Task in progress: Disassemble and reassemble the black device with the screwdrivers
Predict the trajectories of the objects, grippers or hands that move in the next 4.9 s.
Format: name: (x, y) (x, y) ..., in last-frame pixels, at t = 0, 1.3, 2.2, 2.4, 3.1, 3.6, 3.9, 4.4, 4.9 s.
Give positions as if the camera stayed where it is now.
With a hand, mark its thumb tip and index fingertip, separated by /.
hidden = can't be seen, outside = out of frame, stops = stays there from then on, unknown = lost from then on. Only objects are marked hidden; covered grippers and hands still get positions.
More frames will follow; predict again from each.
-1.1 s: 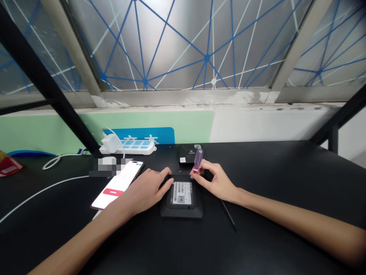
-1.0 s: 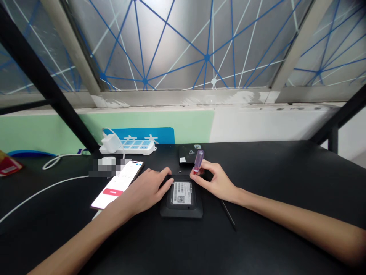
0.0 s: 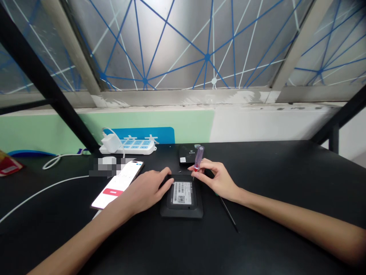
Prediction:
purple-handled screwdriver: (197, 163) (208, 169) (209, 169) (210, 169) (217, 170) (219, 174) (218, 173) (209, 167) (203, 167)
left hand: (172, 180)/(170, 179) (180, 188)/(187, 176) (179, 185)/(182, 176) (177, 183)/(177, 178) (173, 187)/(176, 175) (171, 182)/(173, 175) (171, 181)/(173, 175) (173, 180)/(172, 175) (174, 179)/(171, 177)
right hand: (194, 174)/(190, 172) (197, 168)/(192, 171) (201, 162)/(197, 171) (202, 162)/(200, 172) (207, 161)/(206, 173) (207, 162)/(209, 181) (206, 161)/(207, 174) (198, 172)/(202, 173) (194, 174)/(193, 174)

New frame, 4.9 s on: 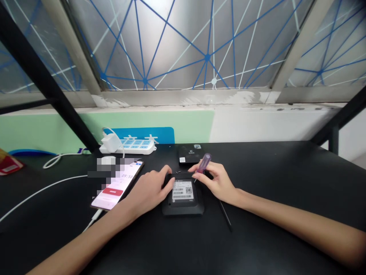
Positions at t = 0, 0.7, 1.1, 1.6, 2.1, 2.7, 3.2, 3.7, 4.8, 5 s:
left hand: (173, 180)/(170, 177) (171, 176)/(163, 174) (172, 176)/(165, 174) (173, 178)/(168, 182) (173, 179)/(168, 180) (173, 180)/(168, 180) (173, 180)/(168, 180) (172, 180)/(168, 180) (172, 181)/(169, 179) (173, 181)/(171, 177)

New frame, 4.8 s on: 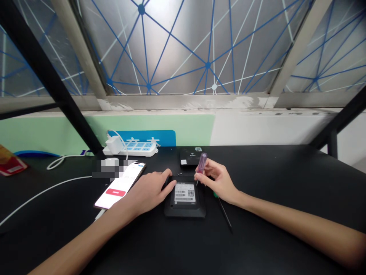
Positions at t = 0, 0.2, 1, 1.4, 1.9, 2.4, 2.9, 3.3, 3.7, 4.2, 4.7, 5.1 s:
right hand: (196, 175)/(199, 174) (198, 174)/(195, 174) (198, 175)/(196, 174) (196, 177)/(198, 170) (199, 175)/(195, 173) (198, 175)/(199, 174) (198, 177)/(200, 171) (202, 175)/(197, 174) (197, 177)/(197, 171) (200, 175)/(195, 173) (199, 175)/(198, 172) (201, 174)/(195, 167)

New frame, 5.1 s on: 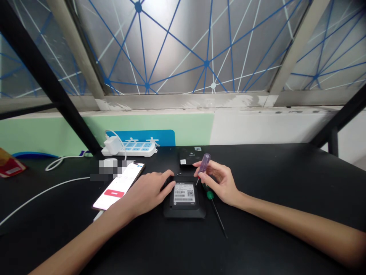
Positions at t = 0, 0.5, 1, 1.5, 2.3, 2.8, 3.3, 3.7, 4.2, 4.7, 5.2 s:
purple-handled screwdriver: (202, 168) (201, 168) (203, 169) (202, 169) (202, 171) (198, 174) (198, 170) (201, 171) (196, 170) stops
right hand: (200, 174)/(195, 167) (200, 174)/(196, 164) (196, 179)/(199, 170) (198, 178)/(196, 173) (194, 181)/(194, 179) (192, 185)/(196, 182) (194, 181)/(193, 180) (195, 181)/(195, 183) (194, 182)/(196, 181) (194, 180)/(193, 179) (193, 182)/(197, 181)

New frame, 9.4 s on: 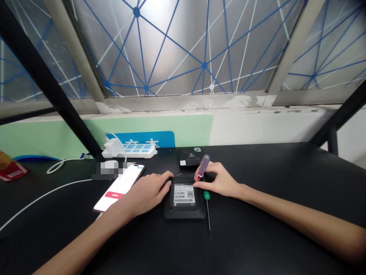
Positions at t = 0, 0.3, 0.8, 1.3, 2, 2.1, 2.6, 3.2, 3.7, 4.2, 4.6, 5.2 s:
right hand: (195, 186)/(199, 184) (194, 184)/(198, 183) (195, 182)/(196, 185) (194, 184)/(195, 182) (194, 182)/(196, 182) (194, 182)/(197, 182) (196, 178)/(193, 178) (196, 181)/(193, 181) stops

